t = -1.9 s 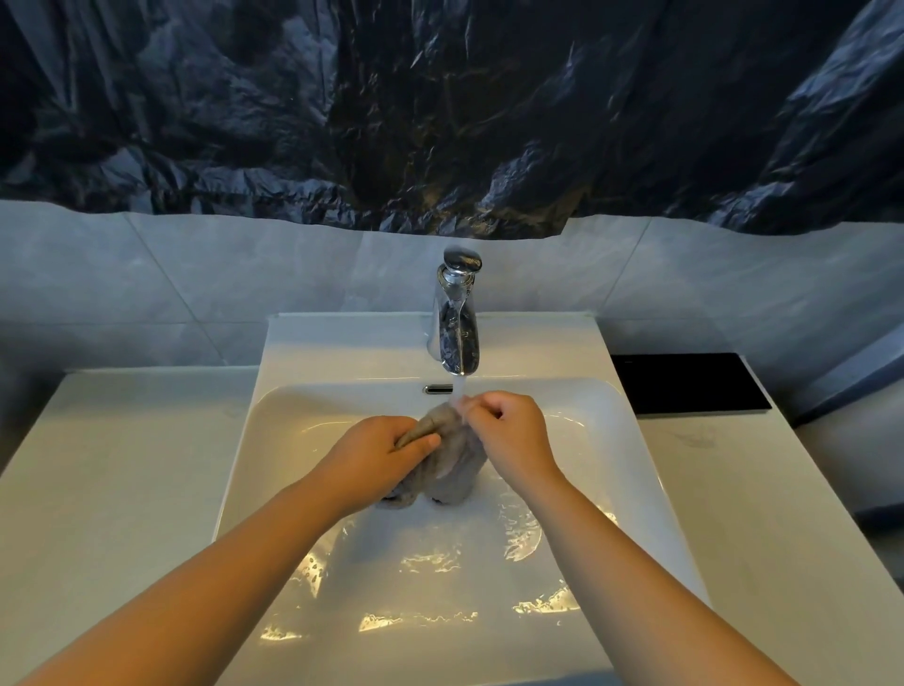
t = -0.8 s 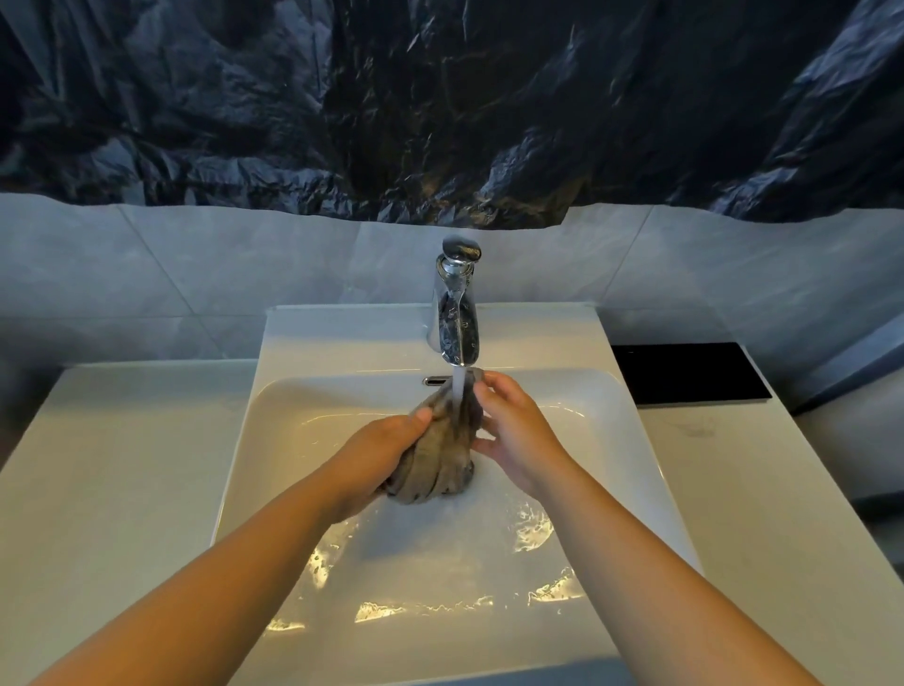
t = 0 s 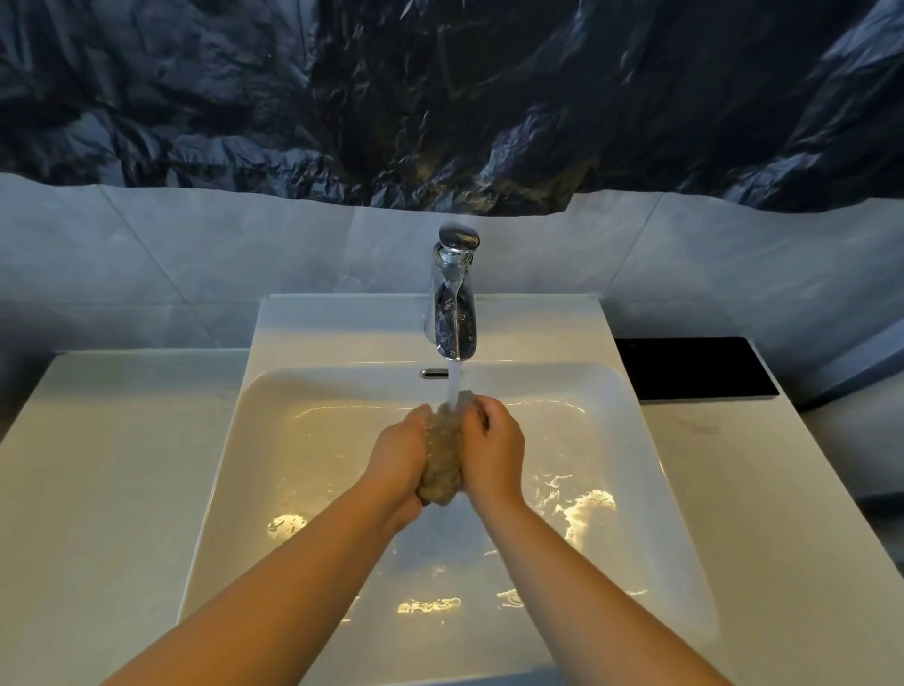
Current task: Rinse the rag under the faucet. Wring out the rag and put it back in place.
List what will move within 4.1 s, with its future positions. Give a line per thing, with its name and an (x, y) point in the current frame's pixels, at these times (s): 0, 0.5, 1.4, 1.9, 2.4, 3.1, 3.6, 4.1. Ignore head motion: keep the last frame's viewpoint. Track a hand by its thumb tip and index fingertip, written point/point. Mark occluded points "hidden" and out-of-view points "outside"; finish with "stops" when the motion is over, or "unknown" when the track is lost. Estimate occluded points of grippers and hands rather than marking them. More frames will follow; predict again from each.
gray rag: (444, 453) (441, 464) (398, 482) (346, 514) (386, 488) (377, 475) (452, 594) (441, 561)
chrome faucet handle: (459, 238) (459, 238) (459, 238) (457, 254) (457, 261) stops
left hand: (440, 400)/(460, 432) (411, 394)/(420, 425) (382, 426)/(377, 434) (342, 436)/(344, 452) (361, 392)/(375, 405) (344, 380)/(354, 407) (420, 498)/(431, 436) (431, 489)/(430, 498)
right hand: (466, 397)/(452, 405) (464, 409)/(450, 433) (510, 315)/(516, 260) (445, 346)/(462, 271) (445, 491)/(440, 481) (430, 479)/(408, 497) (458, 453)/(437, 489) (484, 496)/(483, 501)

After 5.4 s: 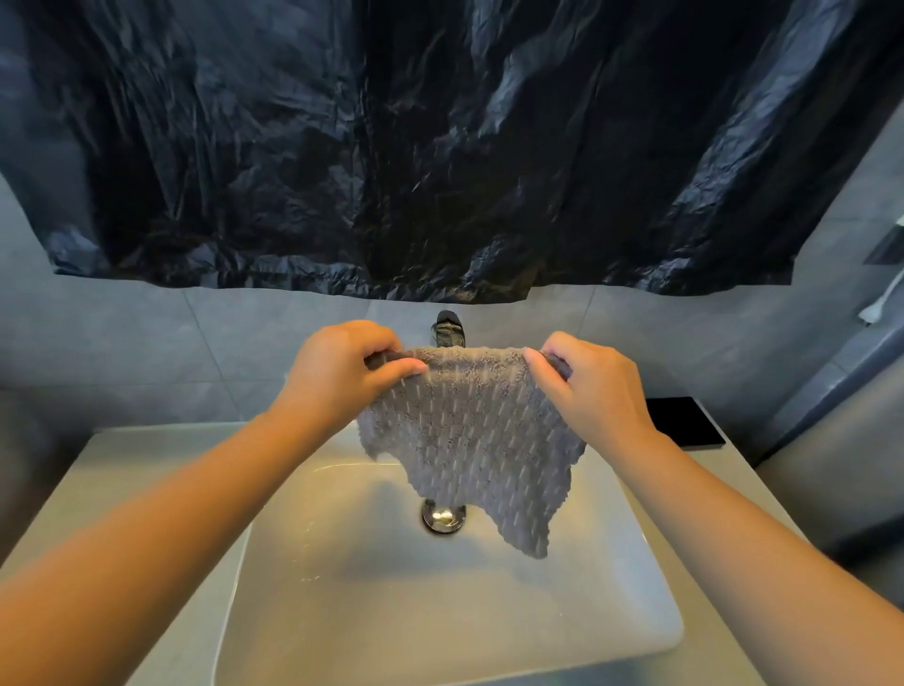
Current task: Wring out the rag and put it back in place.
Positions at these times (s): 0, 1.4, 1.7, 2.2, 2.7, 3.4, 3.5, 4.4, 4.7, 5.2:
gray rag: (473, 431) (451, 541) (447, 561) (452, 553) (446, 548) (446, 545) (445, 547) (458, 599) (460, 598) (458, 581)
left hand: (424, 366)/(404, 366) (415, 568)/(375, 579) (411, 612)/(382, 628) (396, 519)/(386, 526) (396, 498)/(393, 491) (385, 551)/(337, 551) (386, 562)/(340, 564) (400, 585)/(361, 557) (398, 569)/(380, 579) (407, 530)/(413, 523)
right hand: (528, 353)/(544, 372) (507, 551)/(564, 570) (502, 588)/(557, 600) (517, 521)/(512, 526) (500, 495)/(497, 499) (512, 548)/(536, 543) (514, 553)/(537, 545) (526, 569)/(541, 553) (526, 555)/(532, 559) (497, 499)/(497, 484)

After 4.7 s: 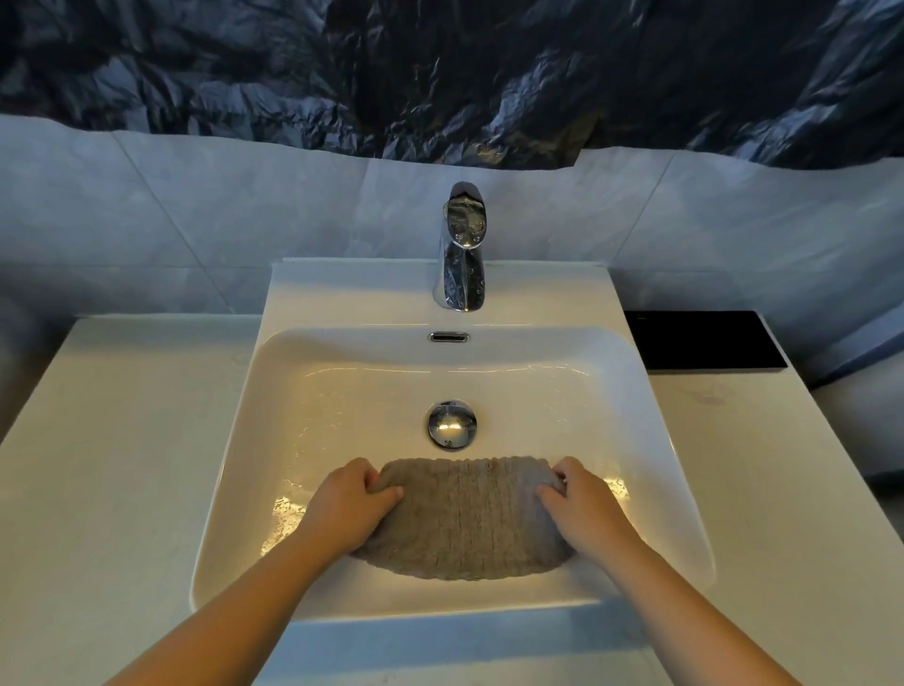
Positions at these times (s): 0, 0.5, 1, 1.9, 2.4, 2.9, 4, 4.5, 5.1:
gray rag: (463, 516) (461, 506) (387, 505) (506, 496) (523, 492) (530, 497) (518, 460) (508, 423) (504, 471)
left hand: (398, 483)/(378, 491) (406, 448)/(413, 440) (320, 457)/(314, 465) (433, 463)/(433, 447) (512, 433)/(531, 415) (503, 497)/(500, 490) (516, 482)/(525, 475) (516, 453)/(500, 413) (522, 465)/(523, 478)
right hand: (541, 478)/(547, 483) (512, 423)/(515, 404) (436, 470)/(424, 442) (562, 472)/(548, 460) (574, 453)/(555, 434) (565, 522)/(556, 520) (547, 410)/(542, 376) (530, 350)/(522, 370) (579, 401)/(526, 406)

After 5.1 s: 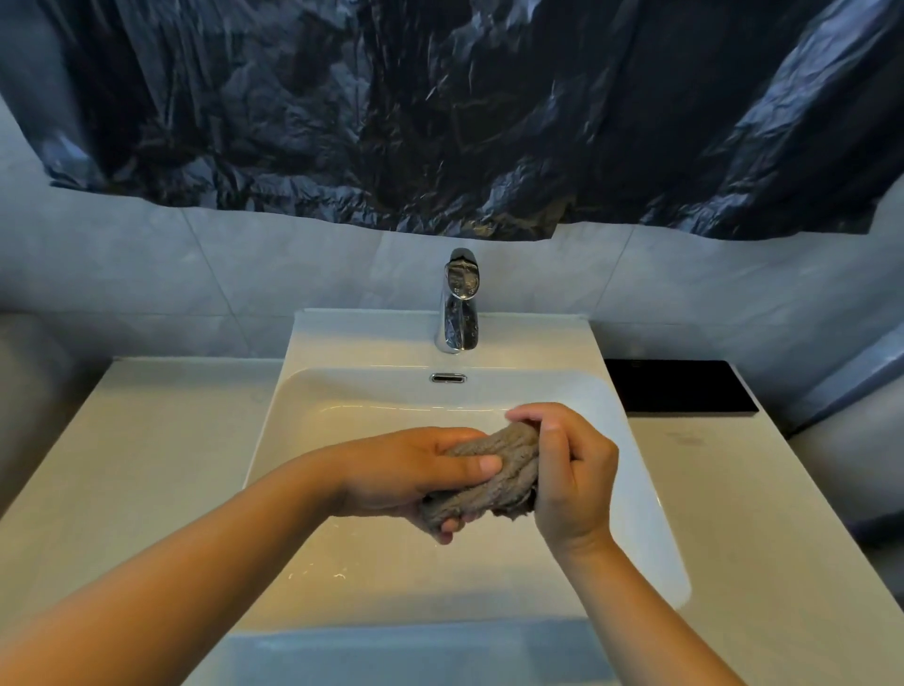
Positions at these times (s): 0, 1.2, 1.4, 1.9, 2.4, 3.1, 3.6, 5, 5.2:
gray rag: (492, 474) (497, 445) (496, 441) (487, 453) (479, 468) (488, 464) (488, 471) (477, 479) (473, 483)
left hand: (506, 464)/(508, 482) (514, 474)/(494, 486) (521, 478)/(498, 454) (494, 473)/(467, 450) (486, 456)/(494, 497) (483, 489)/(465, 466) (480, 481)/(466, 463) (468, 489)/(460, 461) (465, 493)/(460, 467)
right hand: (550, 414)/(510, 422) (525, 396)/(507, 396) (528, 383)/(521, 406) (492, 418)/(499, 463) (516, 429)/(493, 408) (510, 412)/(504, 464) (501, 456)/(495, 490) (496, 446)/(491, 481) (490, 453)/(486, 487)

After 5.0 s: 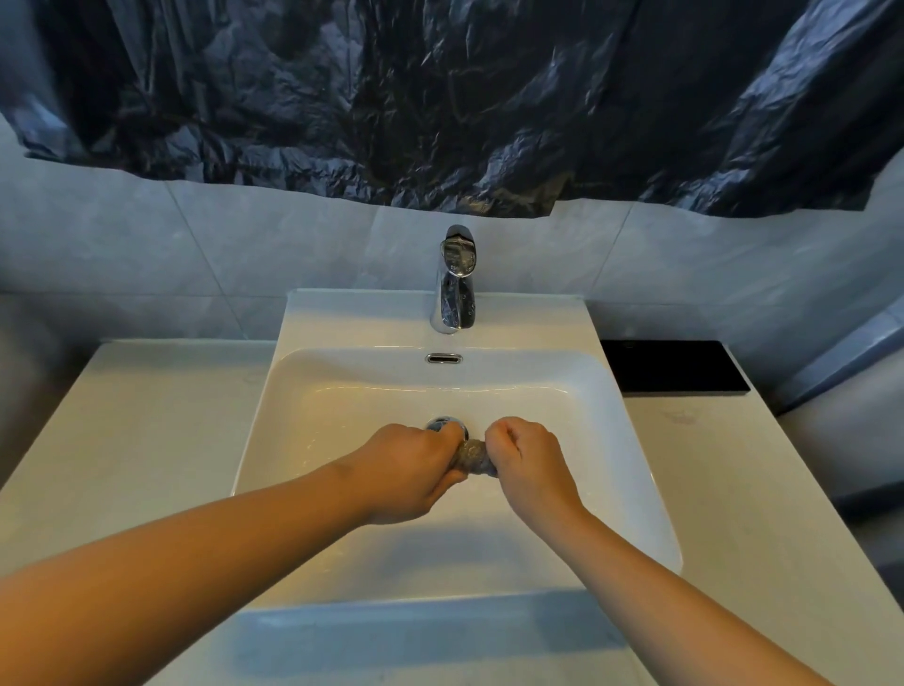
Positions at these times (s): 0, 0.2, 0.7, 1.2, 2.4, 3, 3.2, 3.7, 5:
gray rag: (475, 457) (470, 462) (460, 466) (460, 469) (446, 482) (426, 487) (435, 495) (485, 496) (791, 506)
left hand: (465, 467)/(457, 440) (463, 471)/(457, 446) (450, 476)/(447, 449) (445, 474)/(449, 450) (443, 491)/(466, 522) (407, 509)/(403, 486) (415, 502)/(407, 473) (447, 474)/(453, 517) (802, 544)/(768, 497)
right hand: (493, 425)/(488, 459) (487, 432)/(484, 465) (477, 433)/(477, 471) (485, 455)/(468, 481) (491, 429)/(470, 414) (454, 464)/(447, 498) (455, 478)/(447, 518) (532, 500)/(549, 462) (841, 475)/(813, 470)

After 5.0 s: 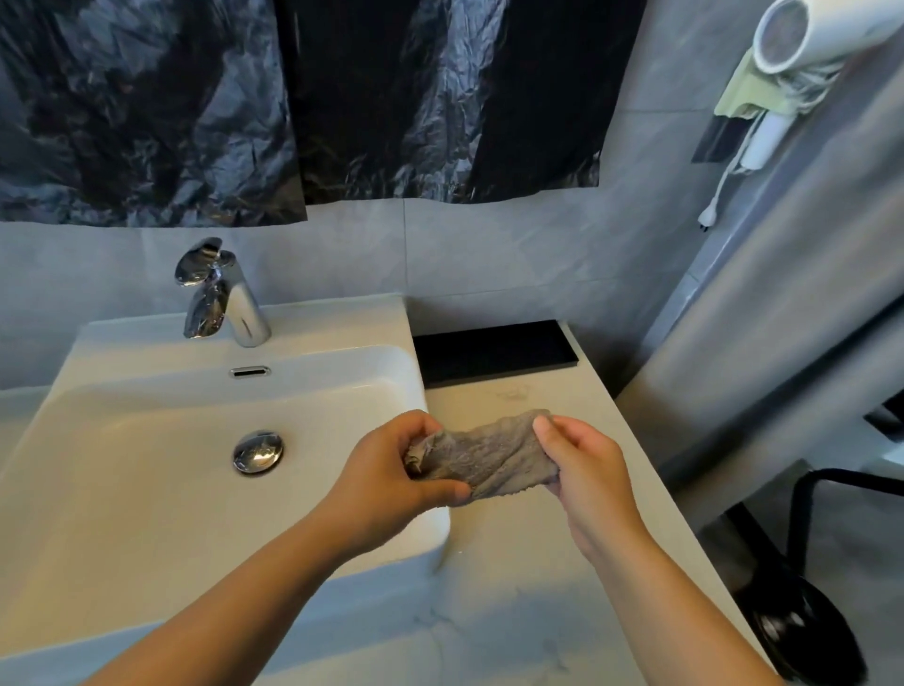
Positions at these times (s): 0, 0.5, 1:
gray rag: (484, 458) (520, 386) (589, 334)
left hand: (475, 491)/(452, 453) (472, 358)/(464, 381) (520, 379)/(512, 363)
right hand: (538, 422)/(519, 422) (569, 355)/(560, 358) (601, 306)/(599, 313)

